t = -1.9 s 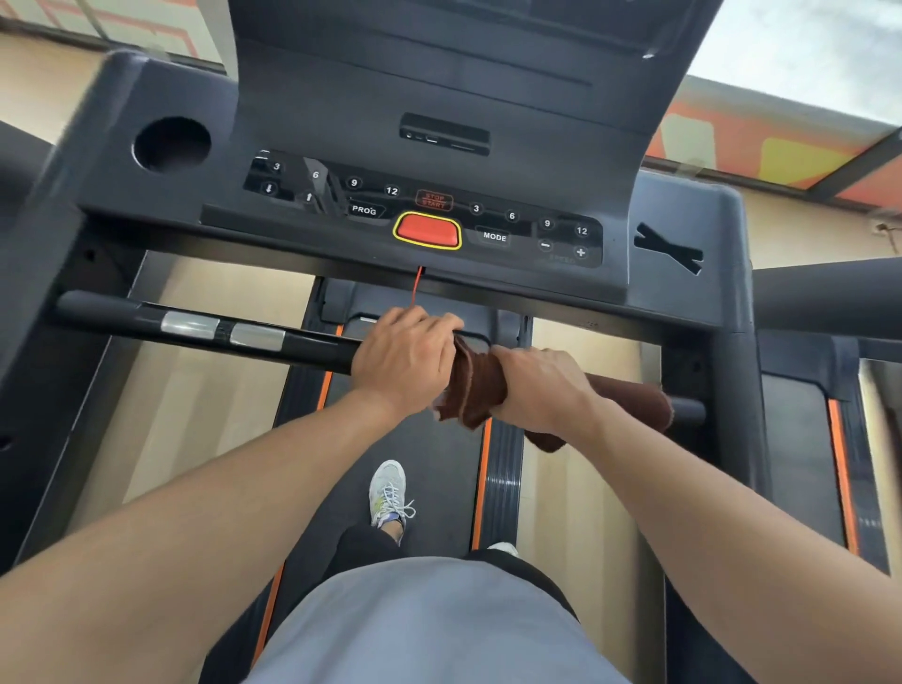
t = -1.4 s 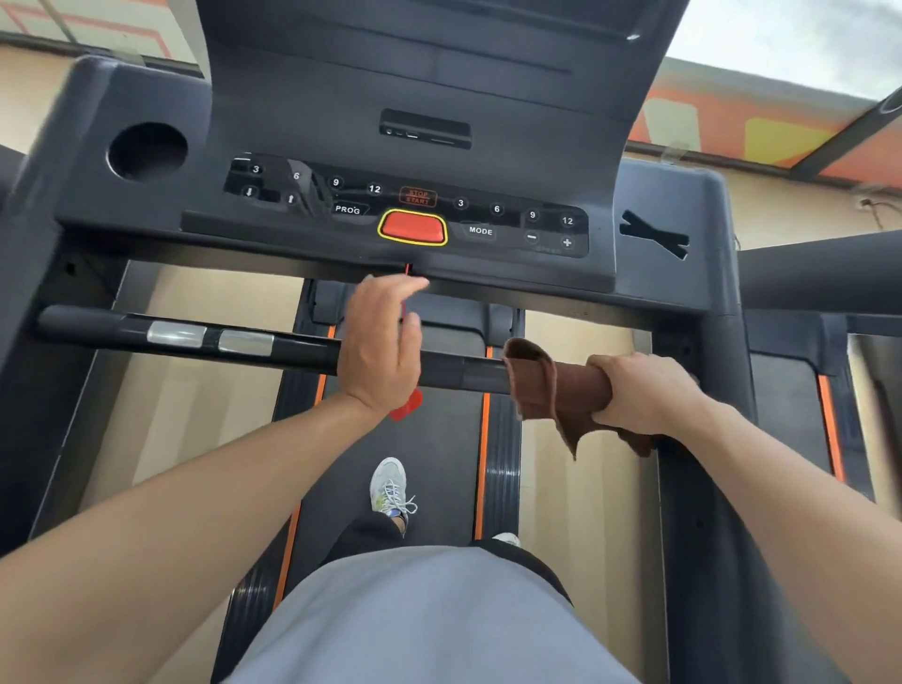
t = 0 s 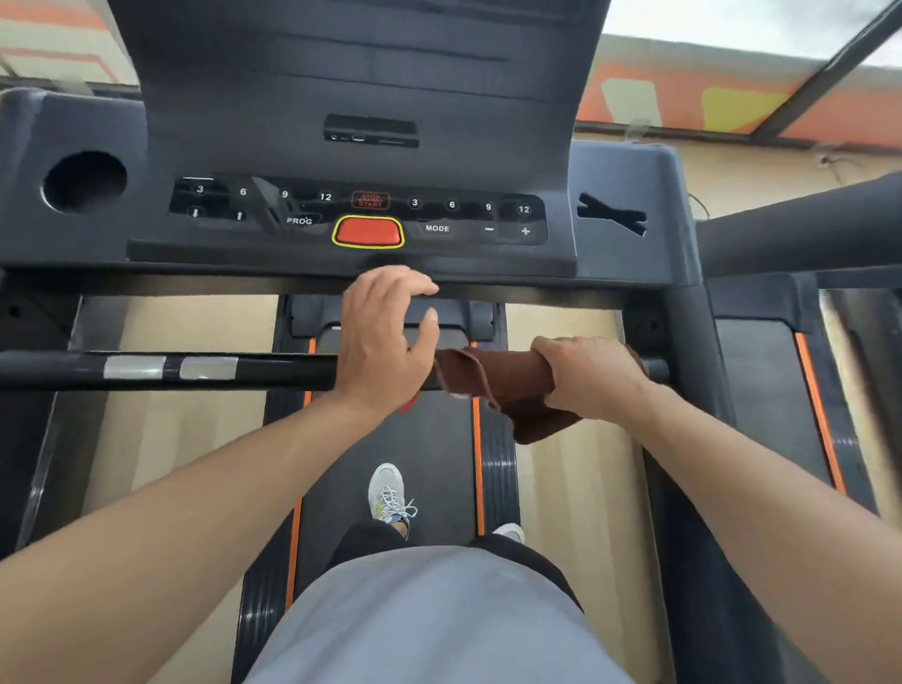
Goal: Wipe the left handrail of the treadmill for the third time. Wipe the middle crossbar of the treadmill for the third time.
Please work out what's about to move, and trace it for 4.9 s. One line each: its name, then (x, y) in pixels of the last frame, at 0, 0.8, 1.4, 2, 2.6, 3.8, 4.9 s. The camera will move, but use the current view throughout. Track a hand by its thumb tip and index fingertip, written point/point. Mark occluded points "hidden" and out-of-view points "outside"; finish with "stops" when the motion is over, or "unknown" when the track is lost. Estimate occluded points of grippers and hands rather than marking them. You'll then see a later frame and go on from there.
brown cleaning cloth: (521, 384) (609, 378) outside (738, 583) (664, 276) (625, 201) (621, 220)
left hand: (425, 312)/(427, 291) (618, 359)/(616, 364) (883, 595)/(886, 610) (757, 553)/(683, 501) (631, 274)/(642, 236) (627, 126)/(630, 96) (605, 174)/(599, 134)
right hand: (541, 391)/(535, 361) (605, 390)/(645, 366) outside (736, 597)/(783, 544) (660, 255)/(673, 222) (646, 122)/(628, 138) (605, 186)/(610, 142)

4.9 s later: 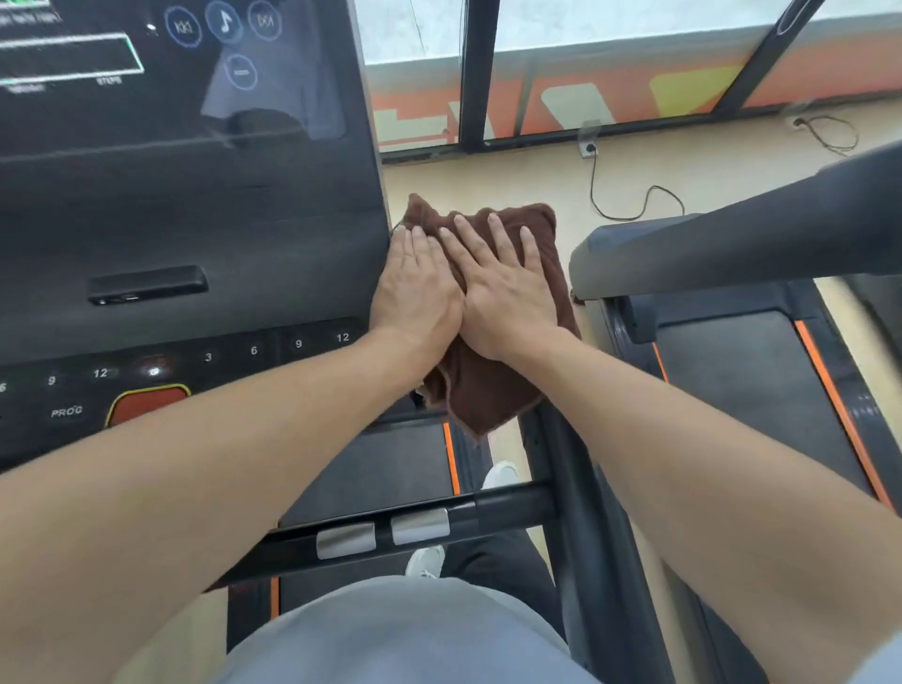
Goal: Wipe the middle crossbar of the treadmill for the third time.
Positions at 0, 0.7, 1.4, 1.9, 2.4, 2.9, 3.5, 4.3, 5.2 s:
brown cleaning cloth: (479, 313) (509, 312) (600, 553) (607, 666) (581, 535) (586, 588) outside outside outside
left hand: (442, 269)/(429, 223) (507, 289)/(496, 240) (588, 545)/(574, 471) outside/(574, 606) (529, 514)/(579, 511) (562, 608)/(596, 595) outside outside/(588, 649) outside
right hand: (449, 279)/(449, 226) (512, 282)/(552, 240) (606, 577)/(603, 517) outside/(653, 618) (532, 538)/(509, 457) (564, 600)/(608, 492) outside outside/(657, 651) outside/(681, 679)

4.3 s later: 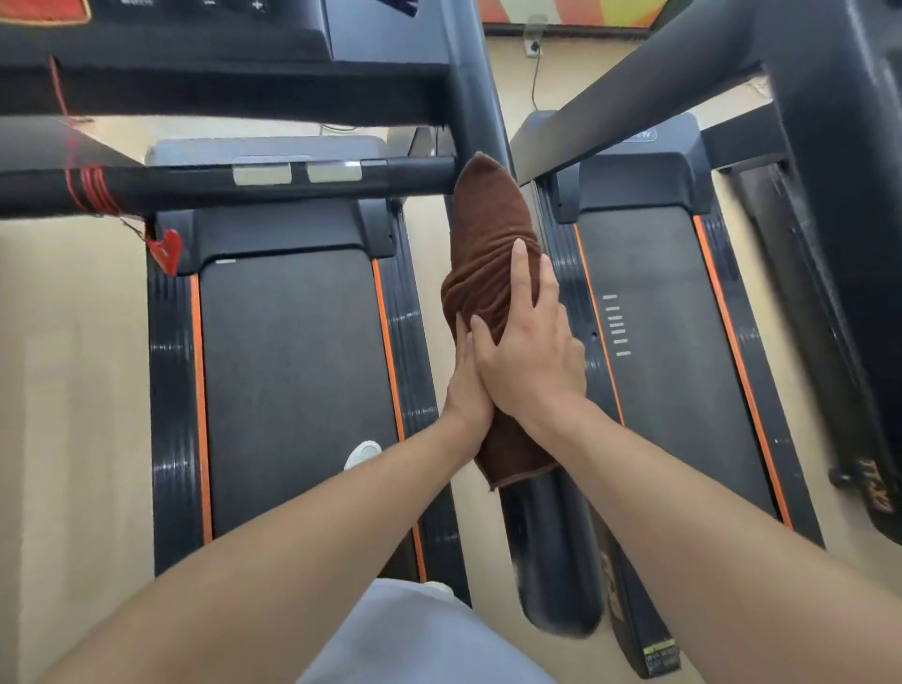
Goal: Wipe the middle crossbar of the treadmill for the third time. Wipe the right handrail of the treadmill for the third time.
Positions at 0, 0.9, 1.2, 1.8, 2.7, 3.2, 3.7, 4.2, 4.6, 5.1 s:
brown cleaning cloth: (496, 313) (502, 325) (537, 484) (536, 494) (502, 300) (476, 267) (604, 467) (803, 487) outside outside
left hand: (488, 321)/(483, 324) (485, 363)/(471, 335) (522, 530)/(498, 481) (528, 503)/(524, 461) (464, 258)/(499, 272) (433, 261)/(441, 274) (634, 392)/(609, 374) (833, 413)/(866, 410) outside outside
right hand: (478, 313)/(527, 240) (493, 337)/(543, 266) (540, 506)/(582, 434) (545, 521)/(549, 461) (470, 250)/(469, 195) (470, 196)/(483, 139) (598, 461)/(621, 415) (774, 538)/(776, 491) outside outside

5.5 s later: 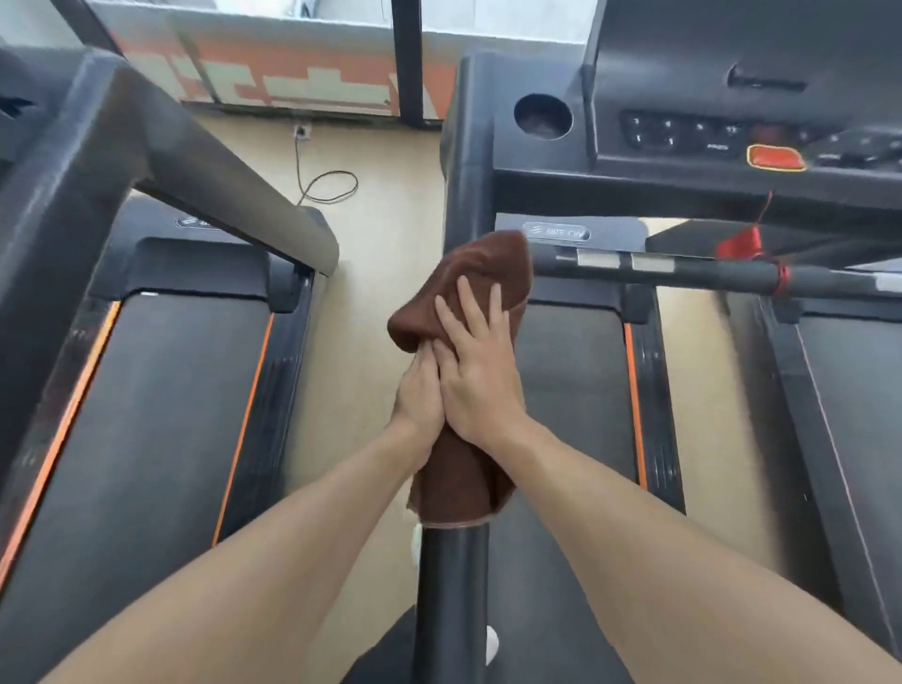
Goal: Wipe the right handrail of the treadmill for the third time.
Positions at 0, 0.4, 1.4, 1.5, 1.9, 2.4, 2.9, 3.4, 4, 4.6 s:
brown cleaning cloth: (462, 369) (463, 243) (459, 614) (460, 615) (454, 513) (460, 344) (459, 330) (449, 570) (447, 611) (569, 350)
left hand: (433, 349)/(442, 339) (448, 186)/(468, 188) (421, 595)/(415, 540) (421, 611)/(415, 554) (422, 452)/(421, 425) (436, 272)/(438, 254) (435, 292)/(437, 278) (429, 556)/(421, 496) (430, 522)/(391, 483) (538, 267)/(522, 253)
right hand: (442, 333)/(434, 296) (461, 189)/(474, 154) (443, 614)/(488, 534) (444, 616)/(487, 536) (444, 447)/(487, 396) (465, 273)/(500, 256) (449, 277)/(490, 244) (457, 538)/(493, 475) (483, 545)/(484, 520) (630, 293)/(643, 290)

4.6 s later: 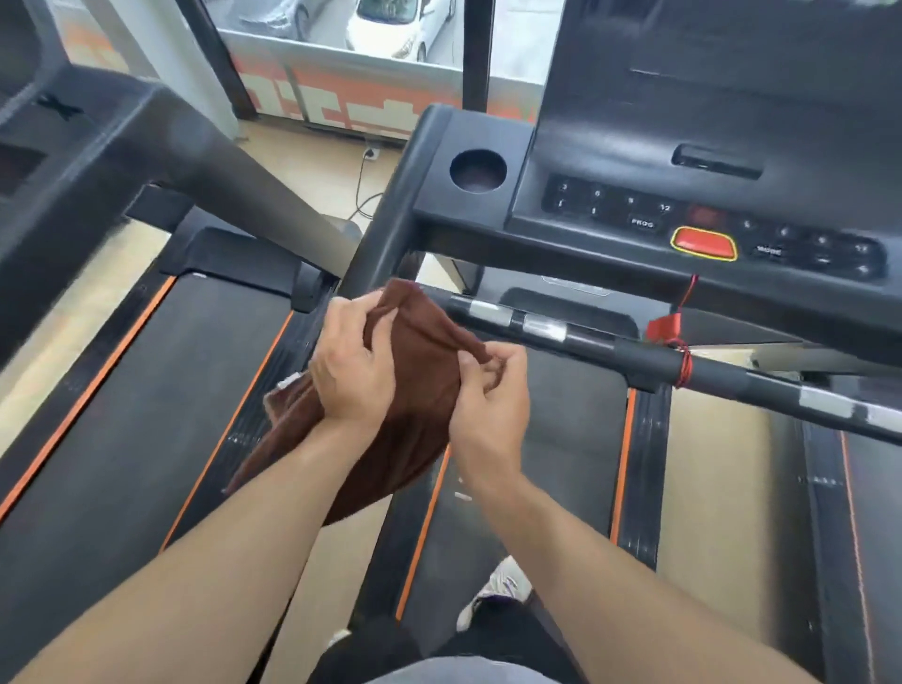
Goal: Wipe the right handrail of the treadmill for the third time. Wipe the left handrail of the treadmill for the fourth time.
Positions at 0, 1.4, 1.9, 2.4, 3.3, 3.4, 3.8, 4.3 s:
brown cleaning cloth: (395, 395) (583, 354) (499, 338) (446, 330) (518, 336) (507, 333) (517, 339) (516, 276)
left hand: (385, 311)/(379, 295) (579, 344)/(565, 318) (468, 297)/(454, 290) (422, 272)/(416, 250) (497, 306)/(487, 316) (478, 299)/(468, 310) (477, 283)/(442, 302) (470, 216)/(472, 195)
right hand: (470, 352)/(476, 352) (591, 361)/(591, 334) (492, 329)/(496, 307) (432, 314)/(434, 281) (524, 353)/(525, 311) (492, 357)/(493, 314) (505, 293)/(526, 327) (524, 241)/(538, 209)

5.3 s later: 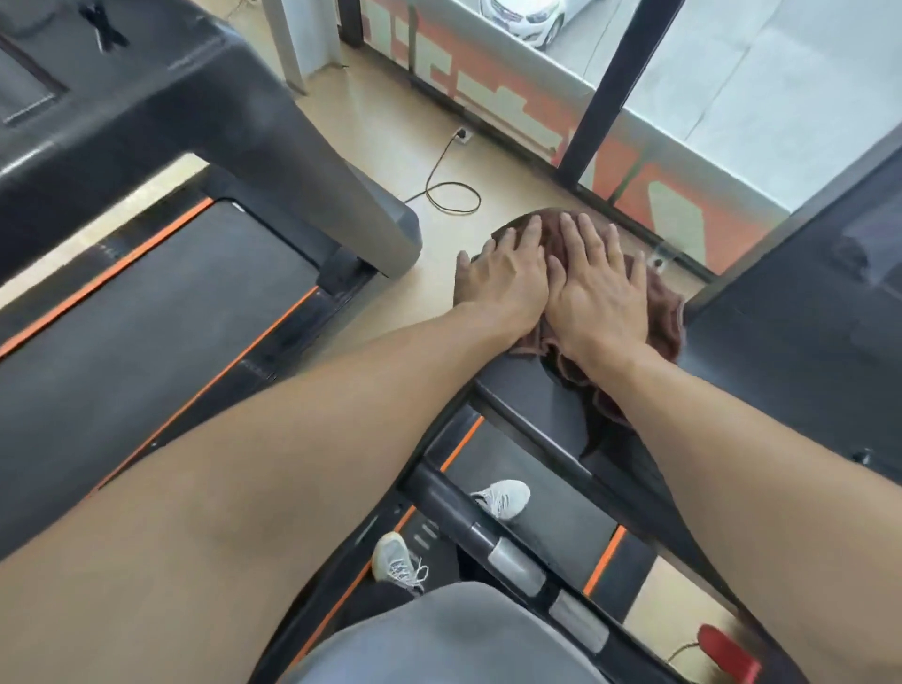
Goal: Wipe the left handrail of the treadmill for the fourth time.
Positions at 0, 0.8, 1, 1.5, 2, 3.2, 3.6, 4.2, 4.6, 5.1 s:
brown cleaning cloth: (578, 303) (571, 320) (539, 341) (535, 347) (562, 337) (530, 351) (539, 344) (528, 401) (516, 543) outside
left hand: (539, 250)/(530, 220) (456, 309)/(451, 319) (420, 358)/(414, 361) (466, 322)/(467, 298) (555, 226)/(540, 220) (504, 322)/(471, 276) (504, 322)/(467, 281) (496, 353)/(507, 345) (469, 489)/(503, 488) outside
right hand: (555, 256)/(569, 218) (483, 308)/(493, 263) (440, 368)/(450, 319) (484, 343)/(494, 292) (577, 237)/(577, 213) (537, 360)/(555, 378) (539, 378)/(557, 373) (530, 419)/(575, 348) (552, 596)/(594, 597) outside

